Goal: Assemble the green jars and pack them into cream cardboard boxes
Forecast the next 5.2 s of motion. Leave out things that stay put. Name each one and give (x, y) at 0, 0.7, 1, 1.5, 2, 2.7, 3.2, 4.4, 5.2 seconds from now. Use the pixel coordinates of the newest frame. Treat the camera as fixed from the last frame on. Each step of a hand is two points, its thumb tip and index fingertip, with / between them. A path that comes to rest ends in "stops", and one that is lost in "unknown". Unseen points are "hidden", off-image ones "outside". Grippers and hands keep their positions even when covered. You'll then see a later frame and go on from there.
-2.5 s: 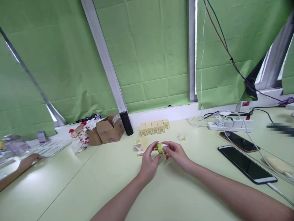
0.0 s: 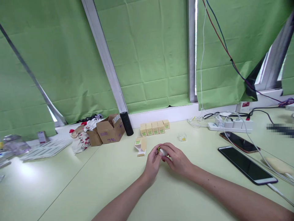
green jar top with white core: (162, 151) (161, 151) (161, 150) (161, 147) (162, 147) (162, 148) (158, 145) (155, 144) (157, 145)
clear plastic jar with yellow label: (182, 138) (182, 138) (182, 138) (182, 138) (182, 138) (182, 138) (182, 138) (170, 140) (163, 151)
left hand: (163, 151)/(163, 145) (165, 151)/(164, 146) (165, 152)/(163, 144) (163, 152)/(159, 142) (158, 153)/(159, 142) (162, 153)/(160, 145) (157, 144)/(155, 144) (151, 142)/(154, 144) (154, 144)/(156, 145)
right hand: (166, 155)/(159, 148) (166, 155)/(158, 149) (166, 157)/(159, 145) (166, 152)/(163, 145) (165, 145)/(164, 144) (167, 143)/(165, 150) (184, 138)/(185, 130) (173, 137)/(169, 137) (162, 153)/(164, 143)

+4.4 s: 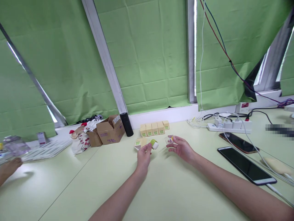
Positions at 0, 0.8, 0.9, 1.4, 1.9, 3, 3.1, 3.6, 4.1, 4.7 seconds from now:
green jar top with white core: (154, 144) (157, 145) (157, 146) (159, 147) (160, 148) (160, 147) (160, 146) (161, 146) (161, 144) (164, 143)
clear plastic jar with yellow label: (170, 141) (163, 151) (163, 151) (162, 151) (162, 151) (162, 149) (162, 149) (163, 149) (163, 147) (165, 146)
left hand: (151, 142)/(154, 145) (154, 144)/(156, 145) (154, 145)/(156, 146) (156, 146)/(157, 146) (157, 147)/(157, 146) (156, 147)/(156, 143) (156, 148)/(156, 143) (162, 152)/(158, 144) (161, 152)/(156, 141) (159, 151)/(157, 144)
right hand: (172, 138)/(169, 138) (162, 154)/(164, 144) (162, 153)/(164, 144) (161, 153)/(164, 144) (161, 153)/(164, 144) (162, 153)/(164, 142) (163, 151)/(165, 141) (163, 151)/(162, 142) (167, 146)/(163, 139) (168, 146)/(165, 140)

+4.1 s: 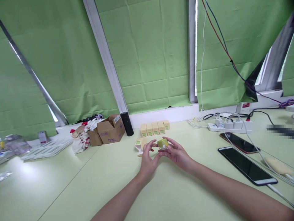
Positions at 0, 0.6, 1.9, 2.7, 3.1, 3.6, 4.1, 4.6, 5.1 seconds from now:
green jar top with white core: (162, 144) (164, 143) (160, 150) (163, 155) stops
clear plastic jar with yellow label: (164, 147) (166, 145) (161, 155) (163, 161) stops
cream cardboard box: (141, 145) (141, 145) (141, 145) (141, 145) (141, 143) (150, 135) (167, 139) (164, 150) (161, 153)
left hand: (162, 151)/(157, 141) (160, 151)/(158, 143) (161, 155)/(160, 146) (155, 150)/(154, 143) (146, 149)/(146, 145) (153, 149)/(156, 138) (162, 161)/(168, 152) (156, 153)/(153, 144) (159, 157)/(156, 149)
right hand: (167, 146)/(164, 139) (169, 146)/(165, 140) (173, 151)/(170, 140) (175, 152)/(170, 140) (173, 149)/(170, 140) (167, 147)/(166, 141) (166, 145)/(166, 140) (169, 152)/(165, 140) (171, 153)/(168, 141)

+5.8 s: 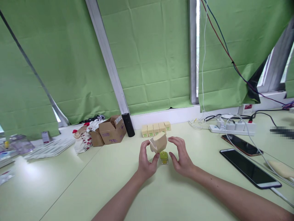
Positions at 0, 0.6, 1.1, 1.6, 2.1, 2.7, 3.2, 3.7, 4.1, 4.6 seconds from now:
cream cardboard box: (158, 143) (157, 143) (159, 146) (162, 145) (161, 146) (161, 146) (161, 147) (163, 147) (163, 147) (161, 145)
left hand: (157, 153)/(151, 142) (152, 146)/(148, 143) (154, 147)/(151, 145) (159, 153)/(157, 142) (159, 152)/(158, 145) (159, 151)/(158, 145) (160, 152)/(159, 146) (161, 156)/(160, 142) (165, 160)/(160, 141) (160, 154)/(158, 143)
right hand: (172, 153)/(169, 141) (170, 156)/(164, 145) (170, 153)/(162, 146) (170, 150)/(164, 144) (169, 152)/(164, 144) (168, 152)/(163, 145) (167, 149)/(164, 145) (168, 148)/(165, 143) (168, 148)/(165, 143) (168, 150)/(163, 144)

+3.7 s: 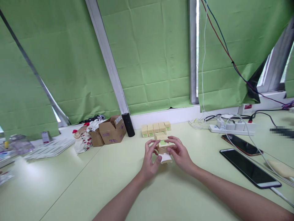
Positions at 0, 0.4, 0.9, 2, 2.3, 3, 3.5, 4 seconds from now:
right hand: (168, 147)/(165, 143) (168, 148)/(165, 143) (168, 150)/(164, 144) (166, 154)/(163, 146) (165, 154)/(163, 146) (166, 152)/(163, 146) stops

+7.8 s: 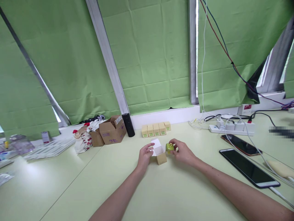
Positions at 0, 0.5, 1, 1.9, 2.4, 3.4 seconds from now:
green jar top with white core: (170, 147) (166, 143) (166, 145) (164, 153) (164, 154) (164, 157)
clear plastic jar with yellow label: (170, 150) (163, 145) (164, 148) (162, 154) hidden hidden
cream cardboard box: (160, 154) (164, 159) stops
left hand: (154, 153)/(155, 145) (159, 154)/(159, 147) stops
right hand: (173, 151)/(170, 146) (169, 146)/(166, 139) (169, 150)/(165, 142) (168, 157)/(164, 152) (166, 151)/(165, 153) (165, 155)/(163, 157)

